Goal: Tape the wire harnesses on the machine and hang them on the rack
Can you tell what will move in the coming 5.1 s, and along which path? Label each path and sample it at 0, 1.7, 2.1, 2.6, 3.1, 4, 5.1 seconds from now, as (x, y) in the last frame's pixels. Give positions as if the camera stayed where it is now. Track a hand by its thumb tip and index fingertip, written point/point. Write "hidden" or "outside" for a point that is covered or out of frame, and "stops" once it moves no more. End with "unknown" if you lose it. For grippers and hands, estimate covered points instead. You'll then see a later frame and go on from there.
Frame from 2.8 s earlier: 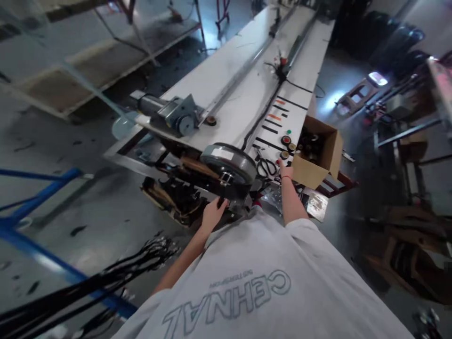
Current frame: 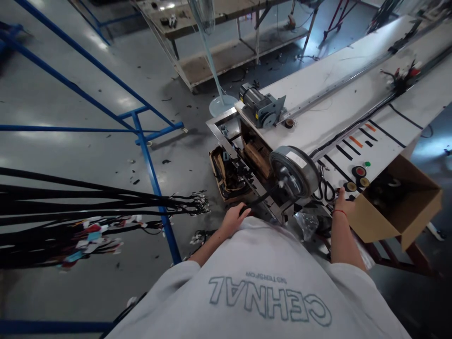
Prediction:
black taped wire harness: (319, 151) (322, 150) (323, 149) (328, 146) (332, 143) (340, 135) (347, 130)
left hand: (248, 209)/(247, 210) (244, 209)/(244, 210) (259, 199)/(257, 200) (272, 192)/(268, 192) (247, 207)/(245, 206) (272, 191)/(268, 196) (279, 188)/(279, 193)

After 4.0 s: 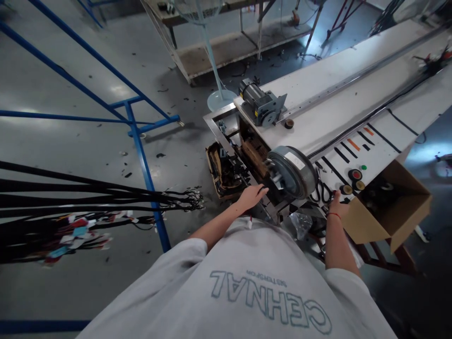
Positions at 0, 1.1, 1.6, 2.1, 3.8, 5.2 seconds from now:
black taped wire harness: (339, 138) (347, 134) (340, 150) (358, 130) (377, 125) (386, 121)
left hand: (268, 191)/(264, 196) (276, 188)/(276, 193) (268, 209)/(266, 207) (261, 195)/(258, 203) (281, 184)/(274, 182) (258, 174)/(264, 163)

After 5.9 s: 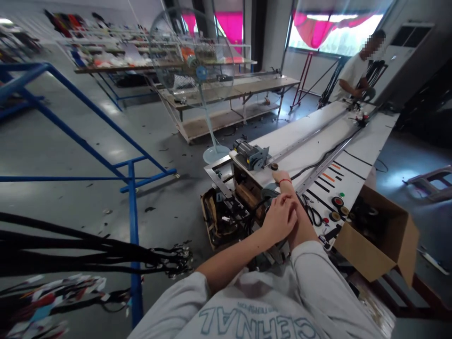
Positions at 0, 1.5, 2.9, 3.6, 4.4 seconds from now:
left hand: (294, 219)/(296, 213) (309, 224)/(300, 214) (311, 234)/(296, 214) (311, 235)/(299, 218) (259, 207)/(256, 205)
right hand: (272, 174)/(274, 179) (270, 175)/(273, 179) (268, 176)/(272, 177) (269, 175)/(273, 178) (284, 250)/(280, 260)

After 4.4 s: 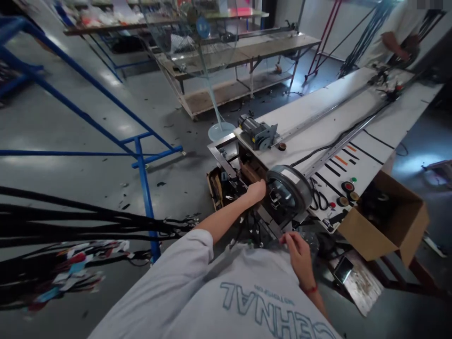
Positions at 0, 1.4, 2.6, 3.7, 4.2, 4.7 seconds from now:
black taped wire harness: (332, 144) (267, 202) (271, 215) hidden hidden hidden
left hand: (266, 188)/(263, 186) (248, 220)/(249, 224) (273, 219)/(266, 226) unknown
right hand: (288, 234)/(284, 241) (279, 193)/(279, 196) unknown

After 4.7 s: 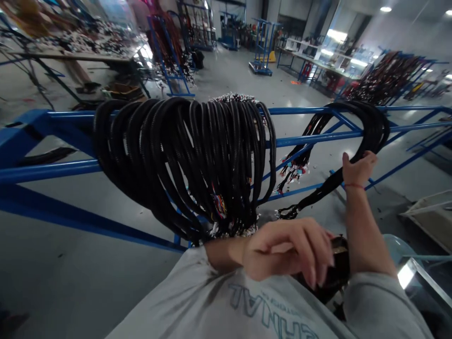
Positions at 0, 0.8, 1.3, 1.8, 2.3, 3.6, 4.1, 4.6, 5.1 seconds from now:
black wire harness with exposed colored wires: hidden (311, 198) (377, 279) hidden outside outside outside outside hidden
left hand: (305, 262)/(307, 279) (304, 142)/(315, 147) (428, 264)/(394, 265) unknown

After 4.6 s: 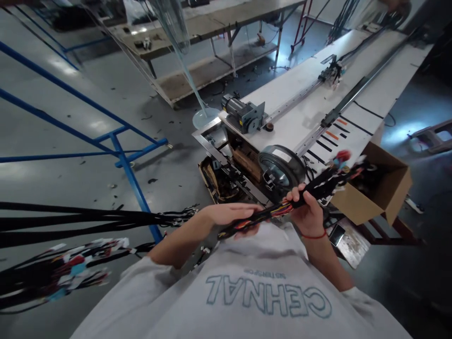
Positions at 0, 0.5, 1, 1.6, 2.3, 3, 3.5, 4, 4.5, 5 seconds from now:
black wire harness with exposed colored wires: (275, 211) (299, 230) (283, 211) (293, 174) (284, 175) (288, 198) (285, 223) (269, 236) (284, 228) (282, 219)
left hand: (256, 218)/(263, 232) (289, 223)/(288, 245) unknown
right hand: (306, 191)/(302, 188) (443, 173)/(382, 211) (356, 167)/(335, 200) (319, 125)/(315, 137) (319, 128)/(320, 145) (355, 151)/(342, 168) (368, 163)/(352, 190) (381, 242)/(350, 230) (386, 204)/(361, 212) (361, 194)/(344, 205)

